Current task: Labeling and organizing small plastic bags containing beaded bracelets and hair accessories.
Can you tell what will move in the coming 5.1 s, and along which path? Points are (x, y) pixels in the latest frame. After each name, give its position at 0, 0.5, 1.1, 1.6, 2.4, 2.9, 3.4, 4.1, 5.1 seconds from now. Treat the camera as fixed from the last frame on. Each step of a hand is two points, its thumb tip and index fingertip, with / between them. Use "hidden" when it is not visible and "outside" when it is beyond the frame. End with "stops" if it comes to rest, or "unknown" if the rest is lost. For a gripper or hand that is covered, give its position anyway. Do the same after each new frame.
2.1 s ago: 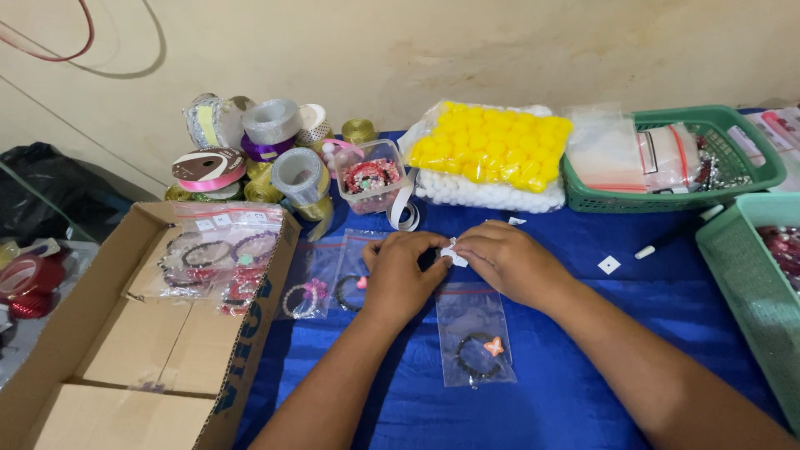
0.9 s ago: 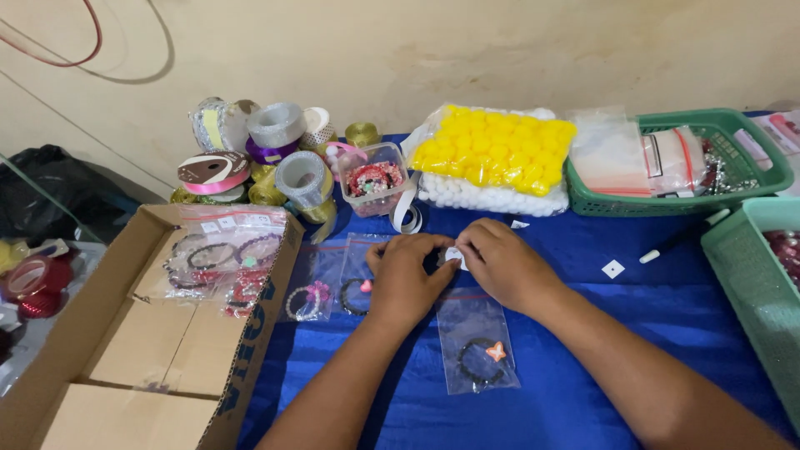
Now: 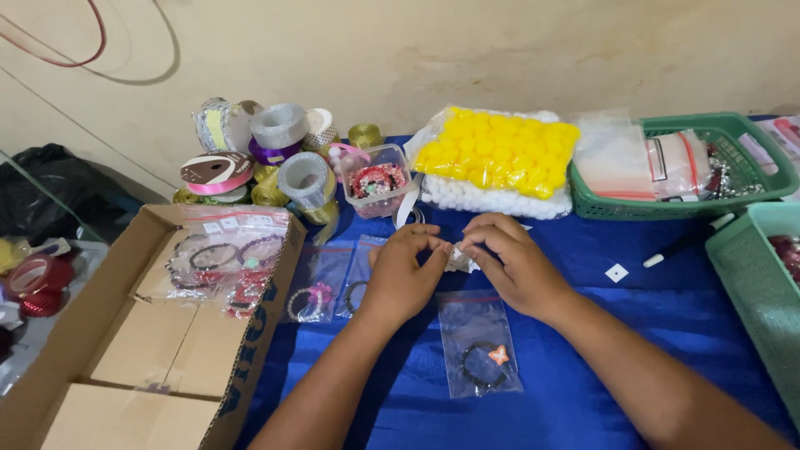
bag with black bracelet and orange charm: (479, 342) (479, 342) (479, 342) (479, 342) (480, 339) (479, 339) (480, 336) (482, 346) (443, 328)
small white label: (455, 252) (461, 254) (469, 312) (466, 317) (464, 313) (466, 310) (469, 307) (475, 314) (444, 309)
left hand: (446, 250)/(444, 251) (452, 248)/(450, 245) (454, 315)/(447, 310) (457, 323)/(439, 315) (442, 317)/(439, 310) (483, 368)/(461, 310) (481, 362)/(458, 310) (459, 341)/(448, 308) (435, 314)/(437, 304)
right hand: (468, 253)/(468, 243) (466, 253)/(464, 251) (477, 315)/(473, 310) (465, 312)/(493, 301) (492, 319)/(495, 304) (489, 357)/(474, 308) (495, 349)/(473, 311) (496, 353)/(479, 316) (500, 367)/(478, 315)

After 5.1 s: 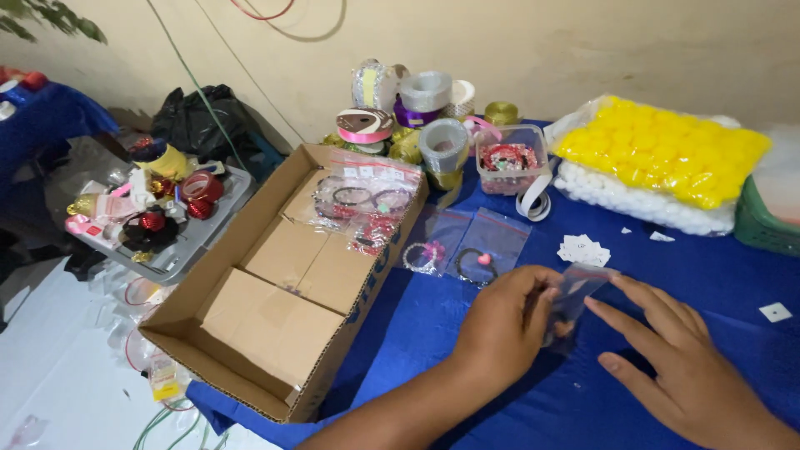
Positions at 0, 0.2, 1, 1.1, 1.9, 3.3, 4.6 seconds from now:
bag with black bracelet and orange charm: (571, 304) (528, 278) (351, 171) (353, 169) (342, 189) stops
bag with black bracelet and pink heart: (488, 250) (488, 250) (488, 250) (488, 250) (489, 240) (588, 333) (588, 333)
small white label: (575, 286) (536, 277) hidden hidden (349, 171) stops
left hand: (558, 292)/(560, 284) (511, 287)/(512, 260) (340, 164)/(335, 154) (360, 177)/(354, 179) (490, 306)/(448, 241) (577, 253)/(570, 241) (578, 258)/(578, 239)
right hand: (607, 365)/(594, 308) (597, 377)/(584, 312) (585, 371)/(570, 318) (584, 372)/(566, 320) (482, 320)/(476, 266) (594, 253)/(589, 245) (600, 246)/(599, 246)

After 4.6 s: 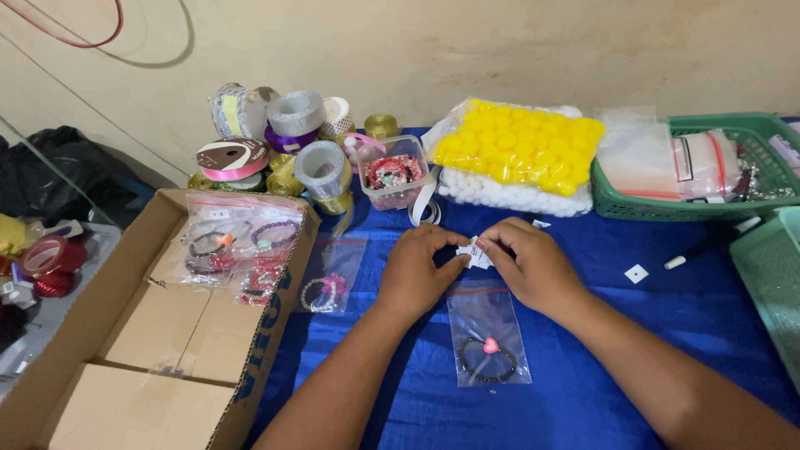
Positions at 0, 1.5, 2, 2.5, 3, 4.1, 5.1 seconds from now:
small white label: (474, 244) (474, 243) (475, 244) (474, 244) (469, 246) (472, 243) (485, 272)
right hand: (483, 245)/(484, 245) (487, 248)/(485, 226) (485, 248)/(480, 236) (484, 248)/(481, 242) (480, 254)/(473, 242) (484, 249)/(482, 240) (491, 281)/(493, 270)

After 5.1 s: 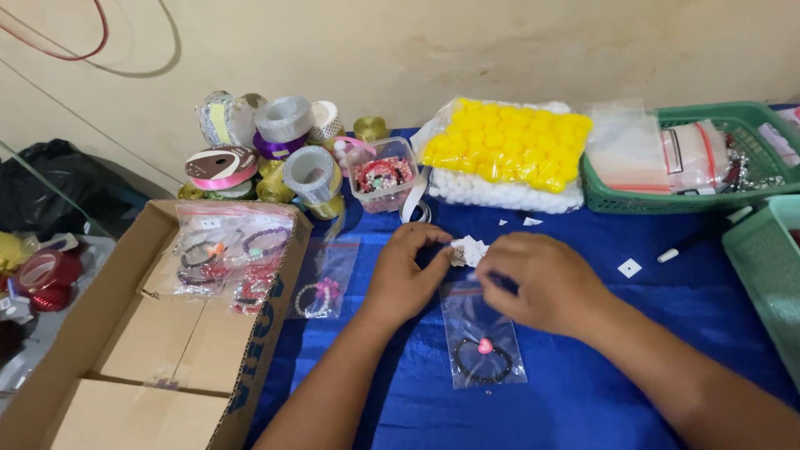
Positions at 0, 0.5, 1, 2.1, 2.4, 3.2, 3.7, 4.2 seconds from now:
bag with black bracelet and pink heart: (482, 334) (482, 334) (482, 334) (470, 335) (473, 330) (453, 272) (274, 300) (226, 325)
small white label: (481, 274) (469, 306) (469, 303) (469, 303) (469, 297) (455, 248) (289, 289) (230, 299)
left hand: (456, 256)/(447, 242) (464, 283)/(449, 239) (461, 277)/(450, 241) (459, 303)/(448, 271) (468, 312)/(447, 285) (448, 252)/(449, 245) (277, 293)/(280, 266) (243, 316)/(225, 292)
right hand: (488, 282)/(489, 271) (486, 336)/(474, 317) (497, 307)/(466, 303) (483, 309)/(481, 283) (486, 302)/(485, 288) (473, 278)/(485, 222) (329, 297)/(319, 251) (259, 293)/(245, 260)

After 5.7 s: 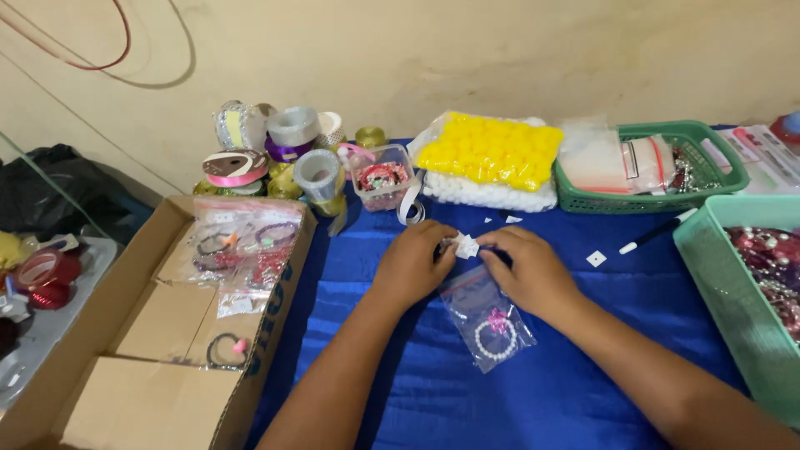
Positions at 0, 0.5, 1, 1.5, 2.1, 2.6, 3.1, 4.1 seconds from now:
small white label: hidden (456, 234) (456, 235) (456, 239) (455, 236) (460, 241) (475, 269) (473, 297)
left hand: (453, 250)/(453, 238) (452, 254)/(448, 244) (446, 248)/(447, 241) (449, 253)/(453, 238) (453, 249)/(448, 237) (460, 253)/(454, 236) (438, 240)/(438, 209) (463, 317)/(436, 214)
right hand: (484, 256)/(482, 244) (466, 258)/(462, 242) (464, 258)/(462, 243) (465, 260)/(463, 244) (472, 242)/(472, 239) (469, 242)/(463, 239) (482, 264)/(480, 259) (477, 297)/(472, 239)

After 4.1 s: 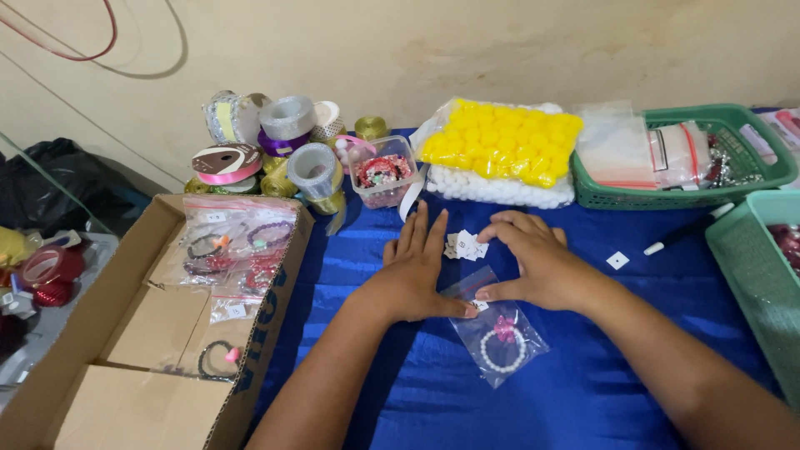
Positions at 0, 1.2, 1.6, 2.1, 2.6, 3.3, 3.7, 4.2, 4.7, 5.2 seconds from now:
bag with white bracelet and pink charm: (495, 329) (471, 261) (427, 258) (226, 316) (217, 330) stops
small white label: (480, 304) (469, 243) (414, 246) (231, 299) (235, 302) (241, 307) stops
left hand: (469, 322)/(442, 212) (467, 254)/(456, 240) (417, 237)/(422, 235) (224, 296)/(224, 295) (286, 247)/(280, 248) (453, 244)/(455, 238) (457, 256)/(456, 243) stops
right hand: (484, 301)/(480, 239) (495, 232)/(492, 211) (489, 240)/(494, 204) (478, 251)/(484, 207) (483, 245)/(486, 221) (472, 261)/(469, 242) (473, 264)/(470, 242) (473, 265)/(473, 243) (471, 265)/(470, 243) (476, 269)/(476, 257)

